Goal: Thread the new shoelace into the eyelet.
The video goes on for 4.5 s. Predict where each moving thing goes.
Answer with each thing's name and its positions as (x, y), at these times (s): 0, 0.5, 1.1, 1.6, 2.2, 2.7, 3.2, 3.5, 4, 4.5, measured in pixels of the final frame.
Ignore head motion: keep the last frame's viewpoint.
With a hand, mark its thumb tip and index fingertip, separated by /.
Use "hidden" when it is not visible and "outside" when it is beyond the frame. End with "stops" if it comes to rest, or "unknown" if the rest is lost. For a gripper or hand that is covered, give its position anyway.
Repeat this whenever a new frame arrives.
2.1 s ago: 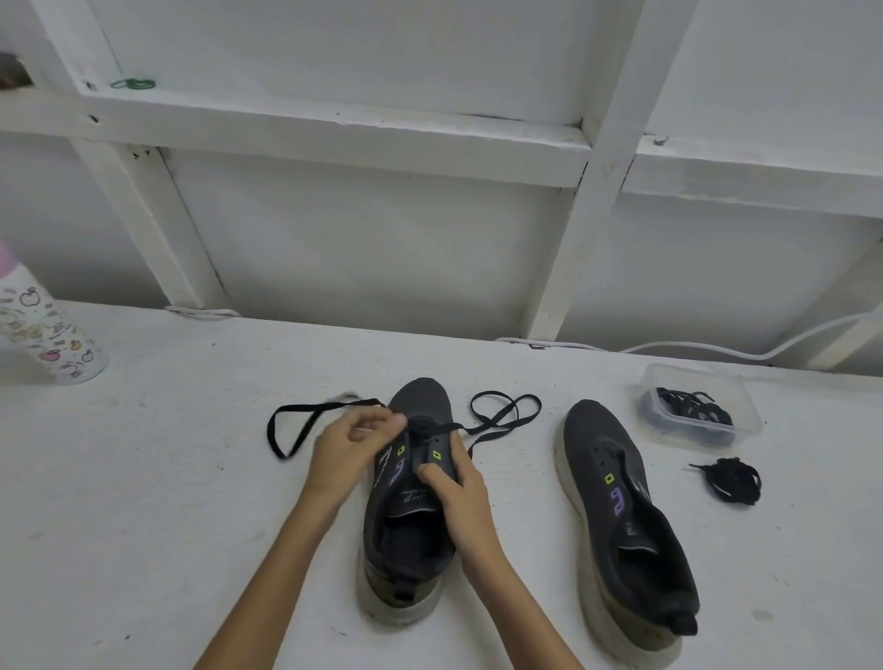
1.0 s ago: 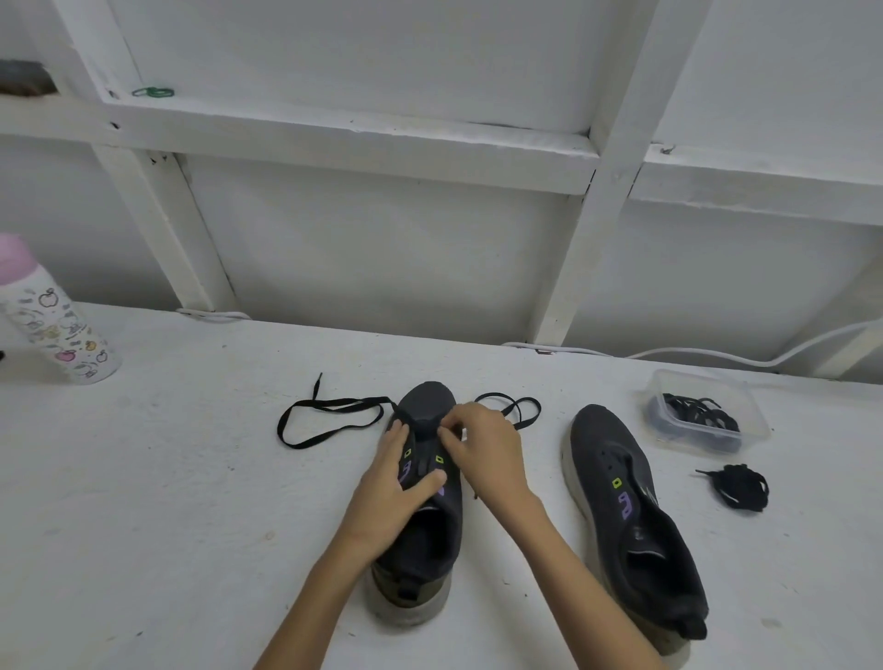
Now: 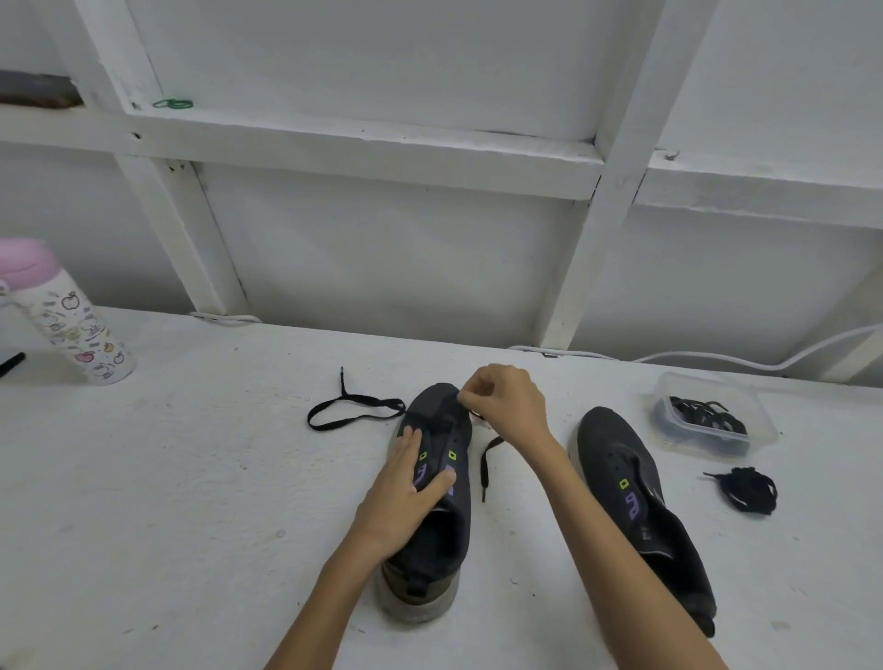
flat black shoelace: (430, 414) (435, 411) (464, 396) (473, 399) (482, 409) (465, 406) (461, 408) (478, 404) (479, 400) (491, 405)
right hand: (461, 395)/(463, 400) (457, 410)/(465, 417) (479, 368)/(483, 377) (478, 366)/(484, 378) (487, 369)/(495, 374) (456, 412)/(460, 423) (454, 413)/(460, 417) (475, 352)/(486, 365) (482, 360)/(484, 369) (441, 430)/(455, 426)

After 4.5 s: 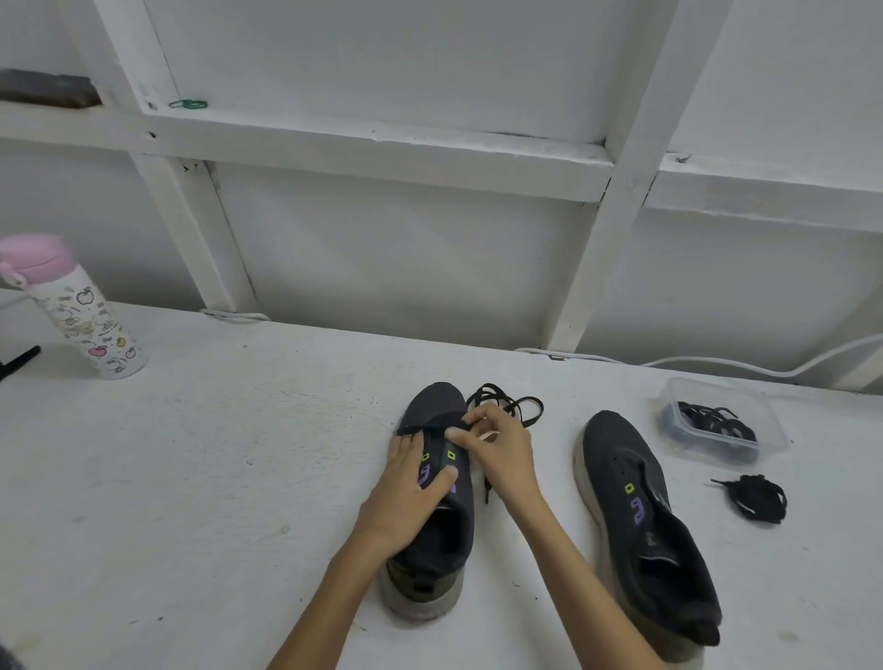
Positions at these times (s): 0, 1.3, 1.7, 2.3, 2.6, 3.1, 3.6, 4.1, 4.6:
left hand: (454, 462)/(429, 415) (445, 451)/(423, 419) (448, 439)/(449, 426) (446, 421)/(453, 421) (421, 434)/(419, 415) (416, 398)/(418, 401) (429, 418)/(418, 425) (384, 349)/(383, 358) (405, 391)/(401, 395)
right hand: (446, 431)/(460, 427) (476, 413)/(491, 413) (455, 428)/(460, 428) (487, 408)/(482, 422) (476, 415)/(468, 445) (440, 449)/(461, 412) stops

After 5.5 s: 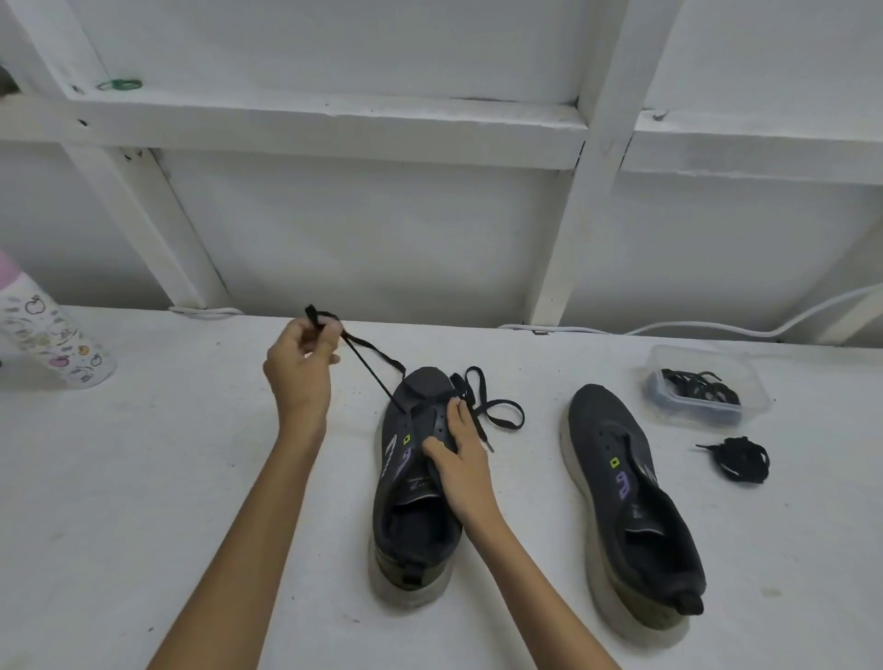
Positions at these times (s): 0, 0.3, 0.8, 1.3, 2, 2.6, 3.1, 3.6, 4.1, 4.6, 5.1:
flat black shoelace: (462, 395) (461, 395) (462, 393) (453, 390) (407, 382) (405, 386) (403, 408) (444, 426) (453, 442) (457, 444) (436, 421)
left hand: (330, 319)/(332, 321) (412, 413)/(404, 411) (371, 340)/(370, 351) (379, 357)/(378, 362) (399, 415)/(396, 418) (415, 403)/(420, 403) (427, 361)/(457, 374) (453, 391)/(513, 437) (481, 416)/(521, 435) (490, 429)/(526, 443) (457, 385)/(486, 384)
right hand: (423, 440)/(449, 397) (424, 438)/(449, 396) (421, 438)/(448, 396) (423, 441)/(447, 397) (417, 442)/(444, 395) (425, 414)/(420, 408) (428, 514)/(429, 521) (473, 349)/(475, 361) (496, 405)/(476, 405) (474, 390)/(451, 385) (455, 475)/(482, 495)

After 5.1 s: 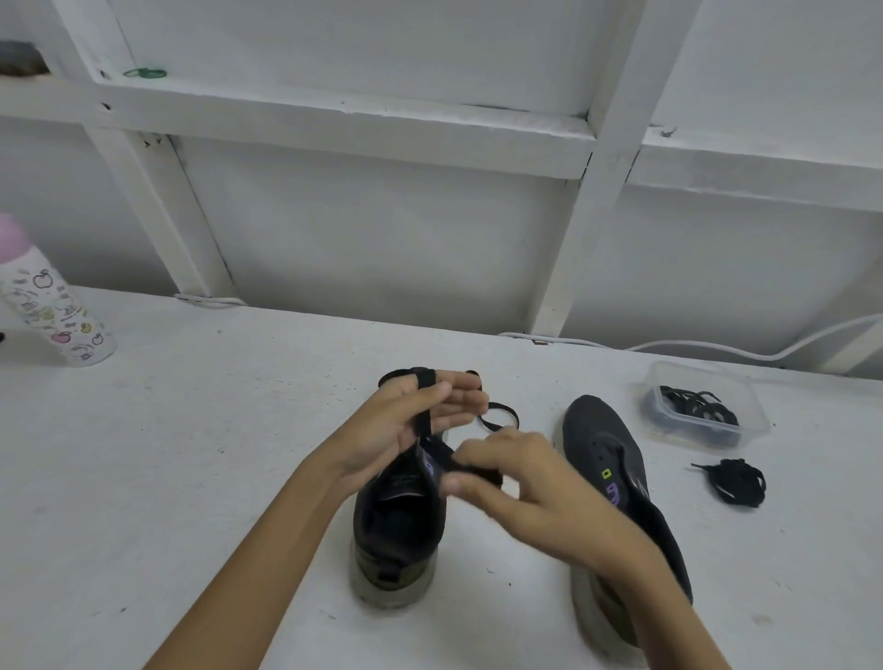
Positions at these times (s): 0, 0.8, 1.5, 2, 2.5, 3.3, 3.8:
flat black shoelace: (426, 414) (430, 395) (445, 421) (433, 426) (431, 408) (436, 403) (444, 437)
left hand: (450, 381)/(479, 383) (420, 327)/(494, 370) (432, 346)/(515, 415) (433, 364)/(490, 417) (413, 337)/(492, 392) (415, 329)/(501, 396) (433, 360)/(504, 441)
right hand: (440, 468)/(467, 492) (436, 445)/(439, 478) (455, 395)/(454, 411) (474, 396)/(486, 428) (434, 463)/(430, 492) (432, 459)/(432, 489) (448, 359)/(455, 382)

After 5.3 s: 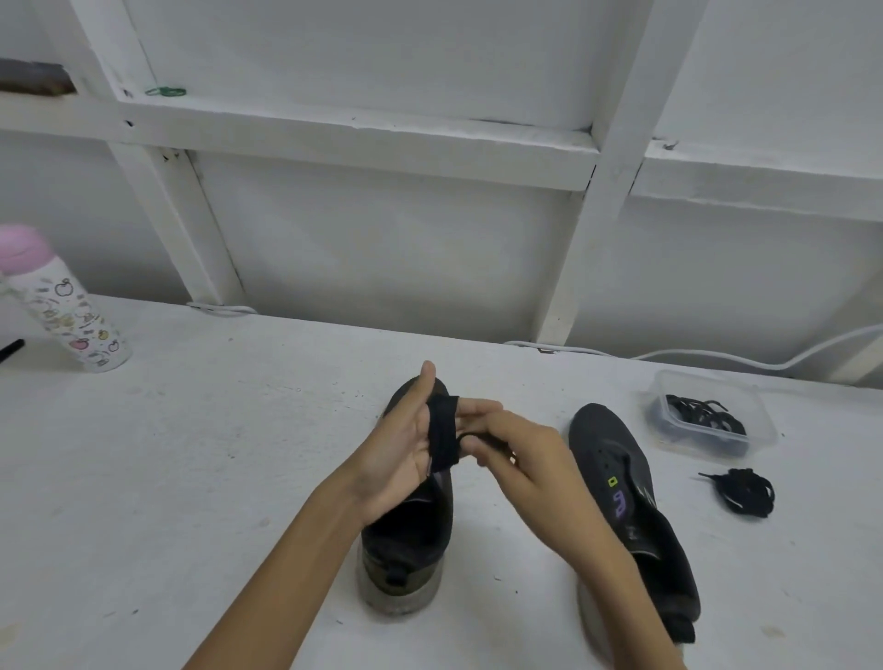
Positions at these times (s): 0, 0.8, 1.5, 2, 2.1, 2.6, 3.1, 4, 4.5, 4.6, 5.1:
flat black shoelace: (443, 432) (455, 430) (470, 437) (478, 467) (478, 478) (515, 481) (704, 416) (685, 484) stops
round dark shoelace: hidden hidden hidden hidden hidden hidden hidden (708, 410) (701, 415) (698, 412) (536, 332)
round dark shoelace: hidden hidden hidden hidden hidden hidden hidden (722, 416) (710, 422) (709, 417) (616, 338)
left hand: (433, 366)/(499, 409) (454, 381)/(514, 405) (479, 385)/(534, 419) (486, 388)/(530, 483) (490, 397)/(532, 504) (557, 413)/(527, 491) (709, 368)/(714, 407) (700, 384)/(697, 382) (678, 399)/(678, 397) (679, 386)/(677, 388) (535, 315)/(525, 314)
right hand: (467, 437)/(455, 442) (446, 450)/(444, 434) (450, 459)/(455, 452) (514, 430)/(488, 454) (502, 449)/(470, 454) (530, 442)/(524, 455) (716, 427)/(724, 406) (752, 404)/(723, 379) (733, 416)/(734, 407) (733, 420)/(739, 410) (637, 336)/(635, 326)

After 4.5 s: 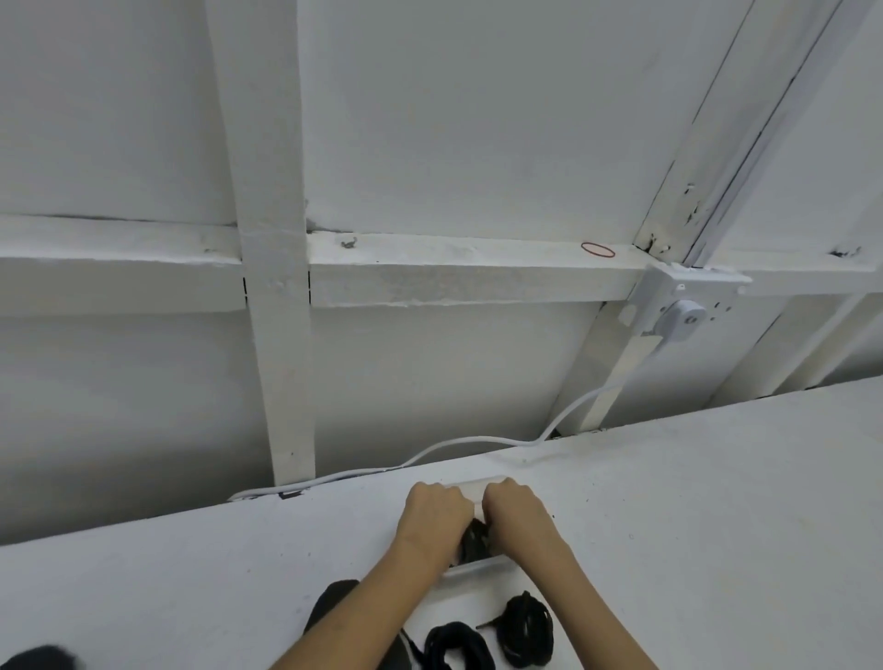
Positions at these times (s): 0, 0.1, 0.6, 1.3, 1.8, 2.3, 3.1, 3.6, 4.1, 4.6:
black sneaker: (39, 659) (39, 659) (39, 659) (39, 659) outside outside hidden hidden hidden hidden
black sneaker: (345, 622) (345, 622) (345, 622) (345, 622) outside outside outside stops
round dark shoelace: (468, 541) (463, 541) (218, 519) (66, 610) outside stops
round dark shoelace: (483, 539) (480, 533) (331, 502) (279, 560) outside outside outside outside outside outside
left hand: (446, 521)/(447, 515) (443, 506)/(445, 505) (224, 484)/(212, 484) (86, 583)/(74, 535) outside outside outside/(153, 666) outside outside outside
right hand: (504, 519)/(499, 517) (504, 525)/(504, 519) (359, 490)/(351, 481) (306, 556)/(300, 545) outside/(305, 666) outside outside outside outside (388, 668)/(376, 655)

